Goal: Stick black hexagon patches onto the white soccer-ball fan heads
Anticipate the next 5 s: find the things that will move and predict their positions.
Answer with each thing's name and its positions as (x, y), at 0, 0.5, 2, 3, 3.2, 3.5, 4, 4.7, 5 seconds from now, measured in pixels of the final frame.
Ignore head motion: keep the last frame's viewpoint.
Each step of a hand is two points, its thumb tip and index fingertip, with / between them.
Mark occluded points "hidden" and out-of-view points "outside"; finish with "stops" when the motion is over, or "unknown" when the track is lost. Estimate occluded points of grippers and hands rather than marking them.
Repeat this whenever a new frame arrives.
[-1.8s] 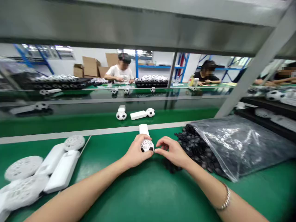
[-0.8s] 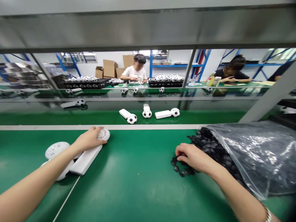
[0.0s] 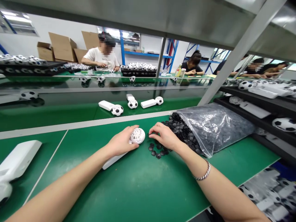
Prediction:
white soccer-ball handheld fan: (127, 146) (125, 147) (126, 135) (127, 133) (128, 132) (127, 132) (128, 133) (137, 133) (136, 134)
left hand: (137, 145)/(139, 126) (140, 145)/(139, 127) (127, 139)/(141, 128) (136, 147)/(140, 128) (139, 148)/(141, 129) (142, 144)/(141, 129) (141, 145)/(140, 131) (140, 148)/(143, 130) (138, 149)/(143, 131)
right hand: (151, 135)/(150, 135) (145, 140)/(143, 140) (151, 135)/(150, 132) (145, 138)/(141, 138) (146, 138)/(141, 139) (141, 140)/(137, 139) (140, 139)/(139, 129) (146, 148)/(147, 144) (149, 142)/(148, 141)

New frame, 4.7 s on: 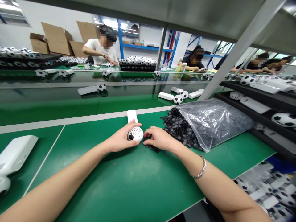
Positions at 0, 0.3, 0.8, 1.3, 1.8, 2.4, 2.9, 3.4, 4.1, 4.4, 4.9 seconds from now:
white soccer-ball handheld fan: (134, 128) (134, 128) (134, 128) (134, 127) (136, 128) (139, 130) (140, 131) (140, 130) (140, 130) (137, 116) (116, 105)
left hand: (138, 143)/(141, 125) (136, 143)/(141, 126) (139, 145)/(142, 127) (140, 139)/(142, 129) (141, 145)/(140, 127) (133, 142)/(138, 129) (130, 142)/(138, 130) (139, 141)/(138, 130) (136, 139)/(139, 131) (131, 125)/(131, 116) (65, 145)/(64, 126)
right hand: (145, 143)/(145, 139) (147, 137)/(146, 136) (142, 134)/(140, 134) (138, 136)/(141, 135) (146, 148)/(146, 143) (144, 136)/(140, 135) (143, 135)/(139, 135) (139, 137)/(137, 138) (137, 138)/(140, 137) (138, 133)/(141, 131) (157, 149)/(152, 140)

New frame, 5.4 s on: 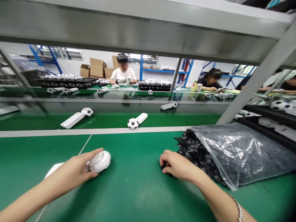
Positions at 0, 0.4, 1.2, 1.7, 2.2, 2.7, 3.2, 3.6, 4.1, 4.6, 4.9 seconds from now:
white soccer-ball handheld fan: (107, 146) (137, 137) (141, 149) (141, 149) (142, 149) (142, 149) (142, 149) (142, 149) (146, 146) stops
black hexagon patch: hidden (183, 214) (183, 214) (183, 214) (183, 214) (183, 214) (183, 214) (185, 215) (162, 148) (163, 148) (158, 151)
right hand: (166, 171)/(164, 168) (163, 159)/(162, 159) (158, 153)/(157, 153) (156, 153)/(157, 140) (156, 152)/(156, 141) (178, 208)/(172, 186) outside/(177, 202) outside/(182, 217) (163, 149)/(160, 146) (165, 147)/(164, 148) (160, 152)/(161, 152)

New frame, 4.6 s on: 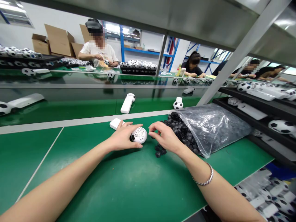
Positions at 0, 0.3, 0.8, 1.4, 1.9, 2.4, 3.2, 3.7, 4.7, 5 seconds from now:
white soccer-ball handheld fan: (130, 131) (130, 131) (129, 130) (130, 130) (137, 130) (137, 131) (138, 130) (138, 130) (143, 131) (143, 133)
black hexagon patch: (149, 133) (144, 136) (141, 138) (141, 138) hidden hidden hidden hidden hidden hidden
left hand: (141, 148)/(143, 125) (143, 146)/(143, 126) (145, 143)/(142, 128) (145, 143)/(141, 128) (142, 145)/(145, 130) (138, 145)/(147, 131) (142, 143)/(145, 127) (144, 143)/(145, 128) (138, 143)/(142, 129) (135, 142)/(142, 129)
right hand: (151, 132)/(150, 132) (146, 137)/(147, 137) (142, 139)/(146, 137) (151, 132)/(153, 132) (153, 135)/(150, 133) (148, 134)/(144, 132) (142, 139)/(144, 132) (162, 126)/(164, 125) (152, 133)/(148, 133) (149, 133)/(147, 134)

